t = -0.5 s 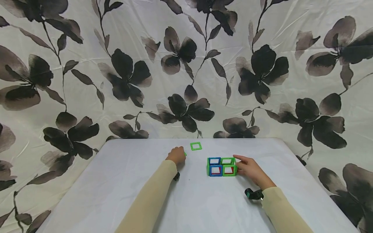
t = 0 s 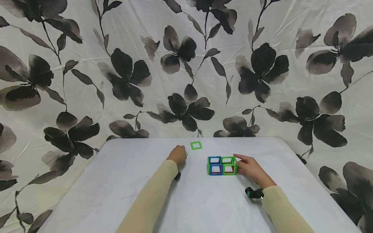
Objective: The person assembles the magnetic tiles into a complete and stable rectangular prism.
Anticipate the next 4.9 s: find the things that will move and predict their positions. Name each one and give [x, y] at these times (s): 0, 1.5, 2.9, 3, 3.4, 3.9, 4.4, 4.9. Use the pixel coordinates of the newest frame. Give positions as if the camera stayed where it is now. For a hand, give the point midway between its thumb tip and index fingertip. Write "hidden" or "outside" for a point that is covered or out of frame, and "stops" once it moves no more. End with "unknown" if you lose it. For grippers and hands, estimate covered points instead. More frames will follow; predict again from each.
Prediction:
green square magnetic tile: [185, 153] [198, 152] [216, 154] [218, 155] [223, 157] [228, 159] [231, 160] [232, 160]
left hand: [179, 154] [192, 152] [210, 155] [212, 157] [217, 158] [221, 160] [225, 161] [227, 161]

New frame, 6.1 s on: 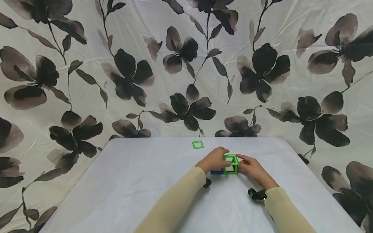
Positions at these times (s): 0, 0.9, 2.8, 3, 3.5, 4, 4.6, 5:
green square magnetic tile: [198, 145] [198, 145] [201, 146] [201, 146] [201, 148] [202, 148] [204, 149] [206, 151]
left hand: [224, 156] [207, 145] [194, 146] [195, 147] [195, 149] [195, 150] [197, 150] [200, 151]

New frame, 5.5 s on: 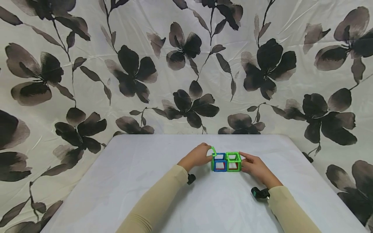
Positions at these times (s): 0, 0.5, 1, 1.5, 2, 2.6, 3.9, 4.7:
green square magnetic tile: [213, 151] [217, 155] [220, 156] [221, 157] [220, 156] [220, 156] [217, 156] [217, 156]
left hand: [206, 152] [211, 155] [214, 157] [216, 157] [217, 156] [217, 156] [209, 158] [209, 157]

